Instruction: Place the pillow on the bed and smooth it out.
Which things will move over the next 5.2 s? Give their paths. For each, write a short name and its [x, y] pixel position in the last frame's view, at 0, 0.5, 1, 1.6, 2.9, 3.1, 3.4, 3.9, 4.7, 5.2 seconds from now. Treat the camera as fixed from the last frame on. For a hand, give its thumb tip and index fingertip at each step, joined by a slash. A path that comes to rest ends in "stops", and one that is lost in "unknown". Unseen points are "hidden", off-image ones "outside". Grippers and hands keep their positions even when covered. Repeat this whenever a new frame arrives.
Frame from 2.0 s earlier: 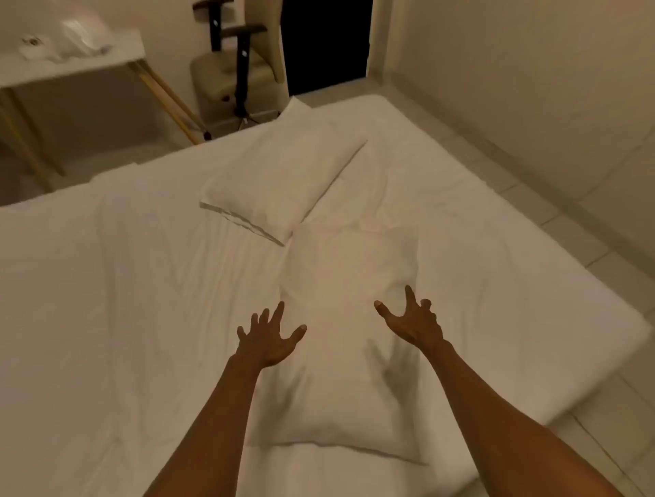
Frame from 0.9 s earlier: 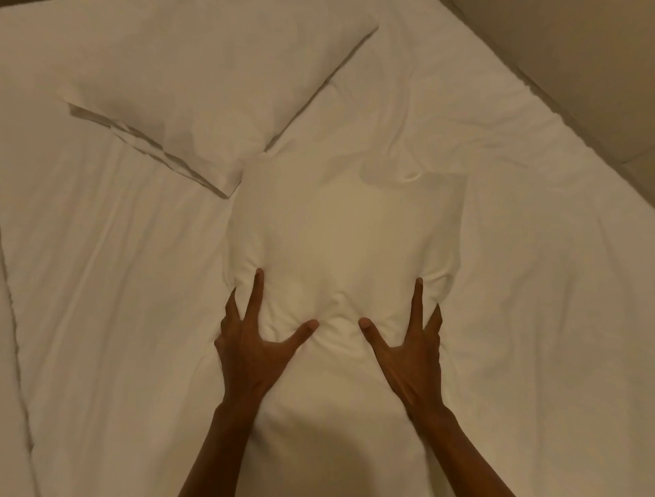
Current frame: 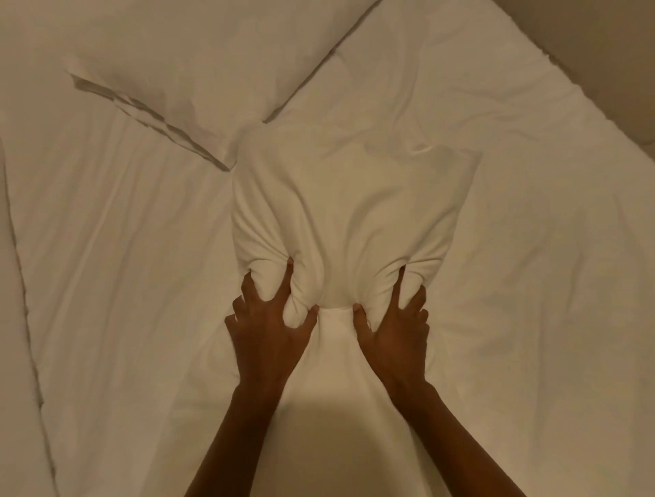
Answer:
white pillow: [333, 333] [336, 349] [308, 405] hidden hidden hidden hidden hidden hidden hidden
left hand: [319, 305]/[288, 261] [292, 320]/[285, 293] [246, 349]/[237, 331] unknown
right hand: [355, 303]/[406, 265] [378, 327]/[398, 280] [374, 338]/[392, 273] unknown

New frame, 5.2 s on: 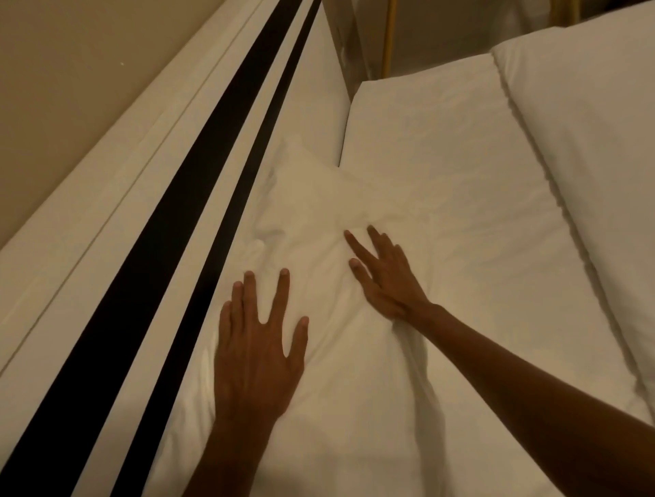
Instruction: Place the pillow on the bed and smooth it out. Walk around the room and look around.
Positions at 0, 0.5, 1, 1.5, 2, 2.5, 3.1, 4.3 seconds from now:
left hand: [304, 320]/[280, 274] [323, 351]/[274, 314] [344, 382]/[297, 344] [417, 448]/[389, 380] [402, 481]/[386, 410] [299, 424]/[292, 366] [323, 364]/[315, 315] unknown
right hand: [354, 258]/[351, 229] [318, 258]/[309, 221] [338, 281]/[322, 241] [393, 253]/[396, 229] [399, 263]/[405, 242] [397, 437]/[412, 403] [360, 354]/[389, 330] unknown

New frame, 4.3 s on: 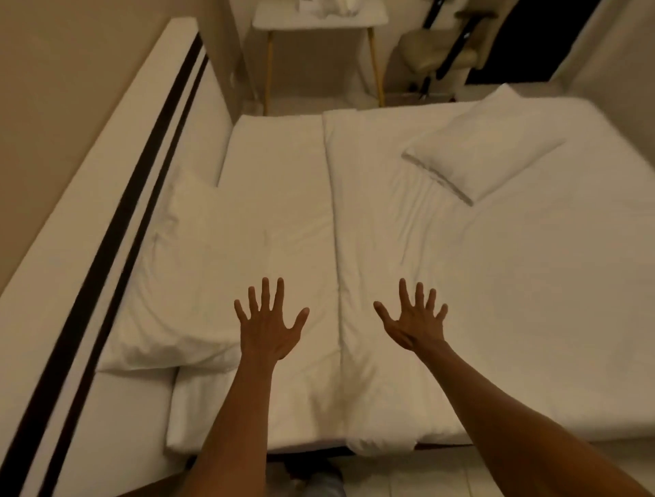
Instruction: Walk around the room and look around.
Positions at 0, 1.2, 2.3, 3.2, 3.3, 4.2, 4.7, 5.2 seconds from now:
left hand: [312, 306]/[284, 276] outside outside outside outside outside outside outside
right hand: [385, 303]/[413, 279] outside outside outside outside outside outside outside

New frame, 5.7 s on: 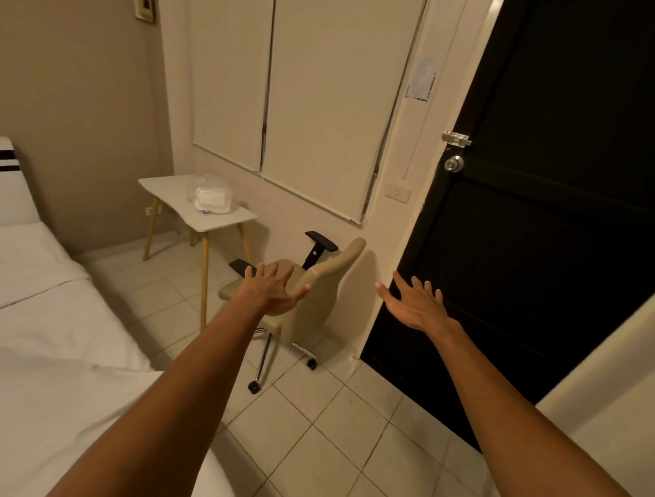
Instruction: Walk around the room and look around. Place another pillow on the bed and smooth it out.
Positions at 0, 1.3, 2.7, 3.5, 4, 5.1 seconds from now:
white pillow: [56, 420] [56, 420] [56, 420] outside outside outside
left hand: [309, 288]/[292, 261] [136, 306]/[104, 307] outside outside outside outside
right hand: [378, 285]/[397, 272] [190, 265]/[195, 255] [7, 385]/[21, 364] outside outside outside/[4, 382]

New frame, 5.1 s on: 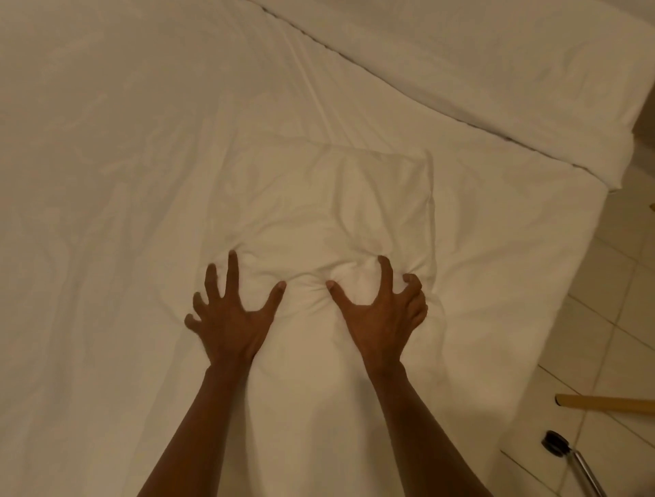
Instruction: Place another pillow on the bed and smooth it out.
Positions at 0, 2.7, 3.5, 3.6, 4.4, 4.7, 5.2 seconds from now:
white pillow: [322, 302] [558, 21] hidden hidden outside outside outside

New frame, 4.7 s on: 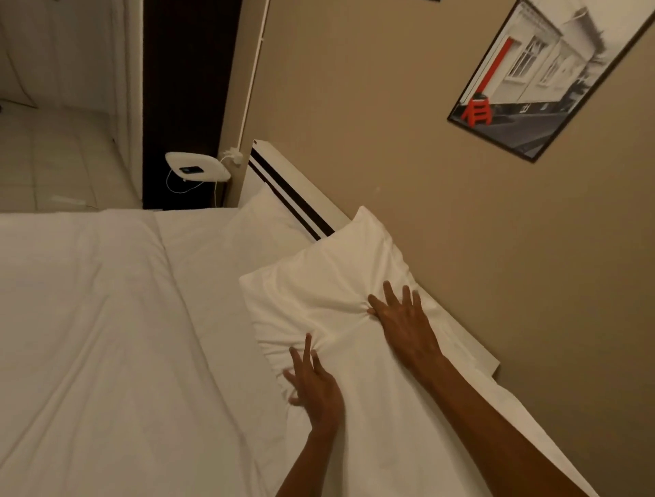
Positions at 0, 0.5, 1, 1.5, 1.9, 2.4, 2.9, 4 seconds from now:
white pillow: [363, 354] [369, 345] [369, 331] [359, 342] [355, 338] [349, 352] stops
left hand: [310, 357]/[308, 338] [337, 356]/[331, 340] [345, 337]/[341, 329] [332, 350]/[326, 342] [329, 349]/[324, 340] [320, 371]/[312, 360] [328, 360]/[317, 349] [365, 411]/[343, 400]
right hand: [378, 313]/[376, 307] [380, 314]/[373, 303] [375, 315]/[368, 305] [370, 337]/[361, 322] [364, 341]/[355, 324] [351, 339]/[347, 324] [350, 342]/[342, 328] [391, 380]/[383, 362]

